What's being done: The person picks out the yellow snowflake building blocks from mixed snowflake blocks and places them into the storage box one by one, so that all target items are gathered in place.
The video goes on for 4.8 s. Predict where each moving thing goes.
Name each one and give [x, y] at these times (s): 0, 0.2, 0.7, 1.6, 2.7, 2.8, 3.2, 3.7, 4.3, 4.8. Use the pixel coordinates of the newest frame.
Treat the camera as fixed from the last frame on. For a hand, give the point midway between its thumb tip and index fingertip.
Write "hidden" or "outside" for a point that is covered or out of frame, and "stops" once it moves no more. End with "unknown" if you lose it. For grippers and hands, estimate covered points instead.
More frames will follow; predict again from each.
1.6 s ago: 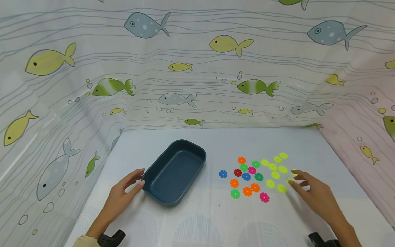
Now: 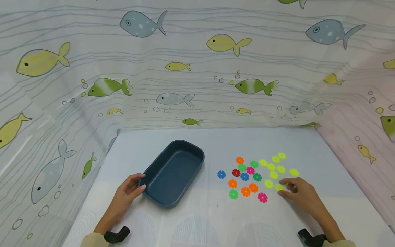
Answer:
yellow snowflake block: [280, 188] [280, 188] [281, 188] [275, 179] [265, 173] [264, 172] [260, 169] [253, 165] [239, 161] [229, 157]
right hand: [277, 190] [277, 191] [279, 190] [274, 177] [264, 169] [263, 168] [260, 168] [253, 167] [240, 161] [230, 158]

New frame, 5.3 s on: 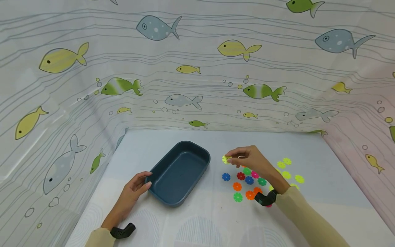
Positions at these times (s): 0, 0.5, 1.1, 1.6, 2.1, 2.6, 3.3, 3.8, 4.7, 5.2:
yellow snowflake block: [225, 159] [215, 161] [201, 163] [186, 168] [176, 172] [170, 174] [165, 174] [163, 179] [159, 185] [158, 188]
right hand: [224, 159] [213, 161] [198, 162] [182, 168] [171, 172] [165, 174] [159, 173] [157, 179] [154, 185] [153, 189]

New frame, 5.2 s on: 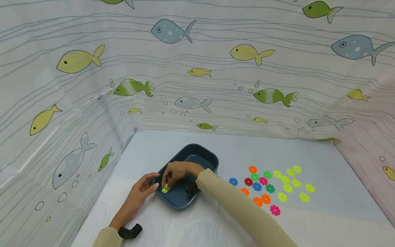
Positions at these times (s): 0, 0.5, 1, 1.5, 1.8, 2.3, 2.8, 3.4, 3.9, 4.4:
right hand: [161, 189] [160, 186] [165, 179] [180, 172] [190, 170] [209, 171] [232, 170] [266, 176] [289, 186] [302, 194]

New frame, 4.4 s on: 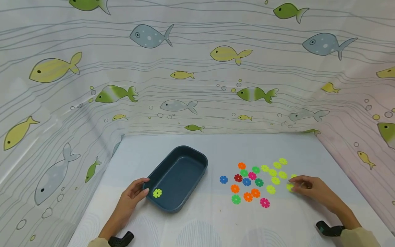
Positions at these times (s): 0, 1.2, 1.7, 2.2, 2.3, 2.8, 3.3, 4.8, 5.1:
yellow snowflake block: [291, 187] [292, 188] [289, 183] [287, 182] [286, 181] [280, 177] [273, 174] [250, 168] [245, 167]
right hand: [288, 186] [290, 188] [288, 184] [286, 181] [285, 181] [281, 178] [273, 174] [250, 168] [246, 167]

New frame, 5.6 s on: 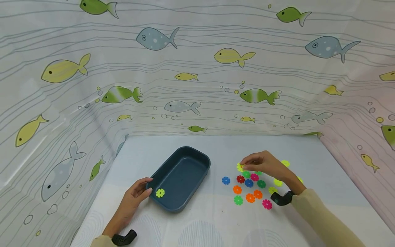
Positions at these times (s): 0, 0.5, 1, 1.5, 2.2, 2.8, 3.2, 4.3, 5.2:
yellow snowflake block: [241, 167] [233, 167] [223, 168] [214, 170] [199, 174] [187, 174] [181, 175] [171, 176] [167, 182]
right hand: [240, 167] [232, 167] [223, 168] [213, 170] [198, 173] [184, 173] [177, 174] [166, 174] [162, 181]

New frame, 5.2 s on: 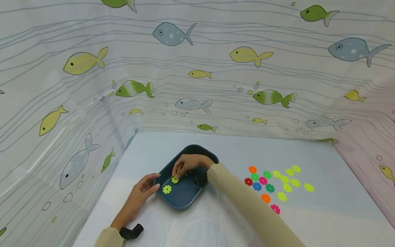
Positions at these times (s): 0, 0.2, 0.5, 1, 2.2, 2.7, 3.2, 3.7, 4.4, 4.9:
right hand: [170, 178] [170, 179] [169, 180] [168, 180] [194, 166] [216, 169] [238, 172] [261, 174] [291, 179] [304, 183]

